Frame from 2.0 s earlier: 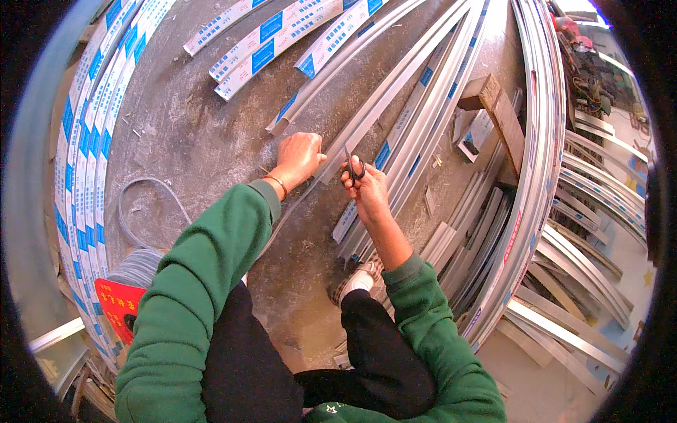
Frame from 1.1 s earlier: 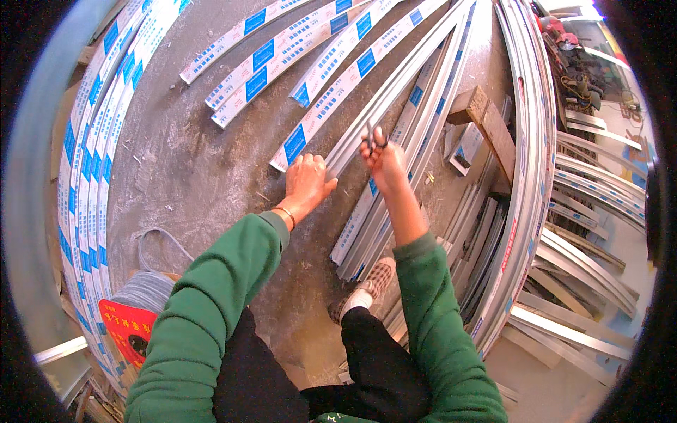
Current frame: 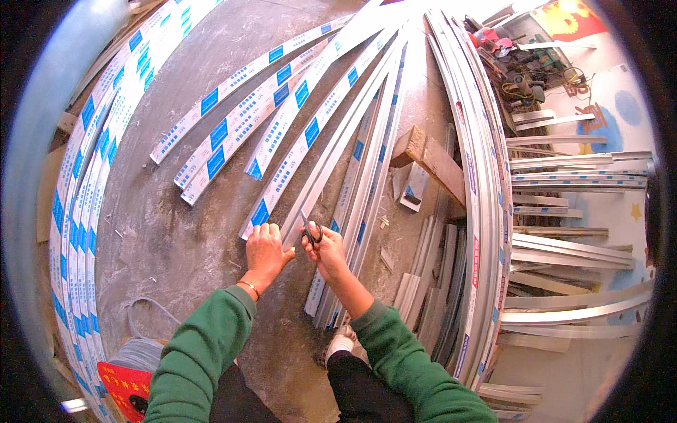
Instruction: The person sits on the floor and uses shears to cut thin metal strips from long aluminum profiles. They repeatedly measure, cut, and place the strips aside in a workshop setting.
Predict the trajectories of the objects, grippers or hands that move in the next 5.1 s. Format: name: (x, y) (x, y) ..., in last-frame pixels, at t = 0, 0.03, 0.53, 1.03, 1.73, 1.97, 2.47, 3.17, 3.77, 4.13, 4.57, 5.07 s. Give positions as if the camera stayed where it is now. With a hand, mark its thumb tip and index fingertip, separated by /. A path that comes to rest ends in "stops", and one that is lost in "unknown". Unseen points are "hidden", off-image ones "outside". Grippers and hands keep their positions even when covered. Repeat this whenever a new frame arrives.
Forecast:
black-handled scissors: (311, 231) (312, 229) (333, 182) (339, 164) (310, 253) (290, 280) (284, 267) (300, 272) (318, 268) (432, 230) (405, 286) outside
grey weatherstrip cord: (153, 304) (154, 303) (154, 309) (164, 310) (164, 305) (175, 307) (173, 307) (193, 304) (291, 303) (305, 303) (275, 360) outside
long aluminum profile: (341, 146) (341, 146) (341, 144) (340, 143) (309, 181) stops
left hand: (290, 251)/(276, 234) (291, 251)/(276, 234) (292, 251)/(277, 235) (291, 249)/(275, 236) (265, 249)/(258, 245) (254, 268)/(254, 268) (261, 272)/(258, 275) (282, 265)/(288, 269) (293, 291)/(291, 274) (223, 345)/(223, 341) outside outside
right hand: (312, 222)/(304, 230) (314, 219)/(305, 227) (334, 171)/(327, 182) (337, 154)/(332, 164) (304, 245)/(303, 253) (282, 281)/(292, 286) (271, 265)/(282, 273) (290, 271)/(288, 261) (316, 265)/(314, 252) (438, 223)/(428, 215) (405, 277)/(403, 265) outside/(281, 419)

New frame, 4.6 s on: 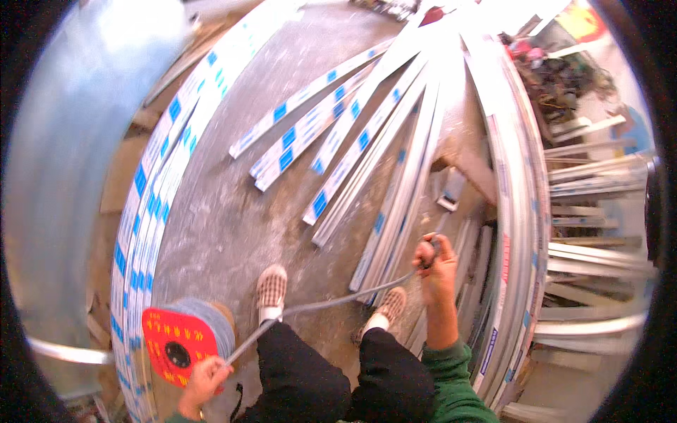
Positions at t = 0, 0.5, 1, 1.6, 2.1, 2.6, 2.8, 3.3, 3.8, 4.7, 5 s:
black-handled scissors: (431, 254) (341, 301) (313, 331) (323, 281) (423, 259) (420, 265) (425, 267) (390, 276) (407, 270) (218, 357) (232, 334)
grey weatherstrip cord: (317, 306) (232, 368) (148, 330) outside (134, 353) hidden hidden (230, 389) (201, 355) (222, 375) (178, 347)
left hand: (227, 370)/(230, 373) (199, 407)/(203, 405) (100, 377)/(104, 376) (159, 413)/(172, 409) unknown
right hand: (430, 244)/(429, 236) (317, 311)/(319, 273) (264, 362)/(275, 284) (298, 286)/(313, 256) (409, 259)/(431, 215) (407, 257)/(426, 231) (416, 260)/(434, 232) (358, 284)/(382, 239) (386, 270)/(413, 221) (205, 363)/(195, 342) (217, 341)/(213, 316)

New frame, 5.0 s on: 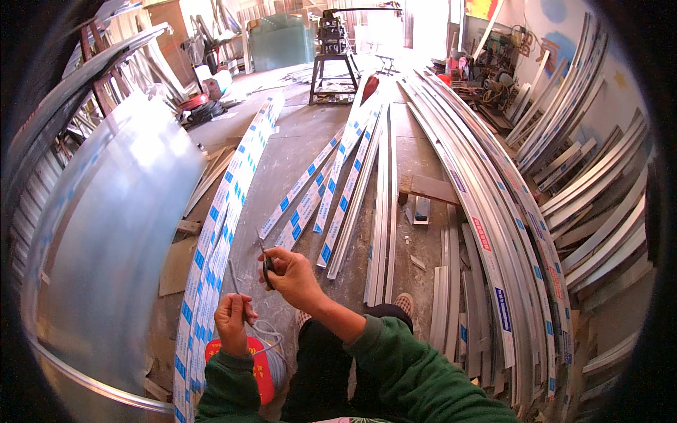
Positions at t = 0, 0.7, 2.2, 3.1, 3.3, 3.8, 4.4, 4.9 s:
black-handled scissors: (267, 268) (251, 279) (411, 228) (387, 256) (387, 257) (384, 263) (377, 269) (369, 271)
grey weatherstrip cord: (239, 296) (251, 295) (347, 280) (349, 277) (348, 278) (342, 284) (339, 287) (337, 291)
aluminum profile with blue-white film: (338, 164) (338, 164) (338, 164) (336, 166) (338, 172) (348, 177) (348, 194) (342, 203)
aluminum profile with blue-white film: hidden hidden hidden hidden (345, 152) (361, 241) stops
left hand: (235, 295)/(248, 301) (246, 294)/(257, 302) (277, 319)/(277, 319) (324, 230)/(315, 211) (330, 229)/(323, 210) (351, 241)/(352, 239) (341, 291)/(331, 285) (336, 278)/(330, 276)
right hand: (260, 270)/(259, 260) (255, 284)/(251, 269) (406, 222)/(409, 218) (380, 256)/(383, 253) (380, 257)/(383, 254) (377, 263)/(380, 259) (370, 269)/(372, 265) (361, 271)/(364, 268)

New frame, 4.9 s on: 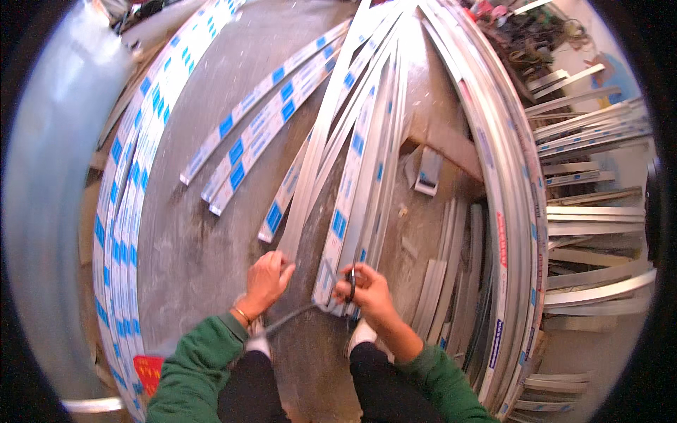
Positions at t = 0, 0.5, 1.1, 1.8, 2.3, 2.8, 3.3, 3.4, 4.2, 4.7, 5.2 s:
black-handled scissors: (351, 282) (313, 305) (315, 306) (316, 305) (305, 309) (305, 309) (303, 309) (303, 309) (302, 302) (320, 199) (310, 279)
grey weatherstrip cord: (296, 313) (297, 305) (297, 314) (297, 312) (282, 318) (282, 317) (282, 317) (282, 317) (285, 315) (284, 299) (282, 322)
aluminum profile with blue-white film: (318, 143) (295, 222) stops
left hand: (293, 267)/(284, 262) (295, 305)/(300, 307) (285, 301)/(290, 302) (287, 300)/(292, 301) (284, 298)/(289, 300) (284, 300)/(287, 303) (284, 298)/(287, 301) (284, 297)/(288, 300) (287, 299)/(289, 302) (286, 306)/(288, 312) (289, 309)/(288, 313)
right hand: (339, 283)/(342, 273) (304, 311)/(306, 302) (307, 306)/(312, 302) (307, 306)/(312, 302) (299, 308)/(300, 313) (299, 307)/(300, 314) (299, 306)/(299, 314) (298, 306)/(298, 314) (296, 298)/(296, 308) (312, 188)/(315, 200) (306, 269)/(306, 283)

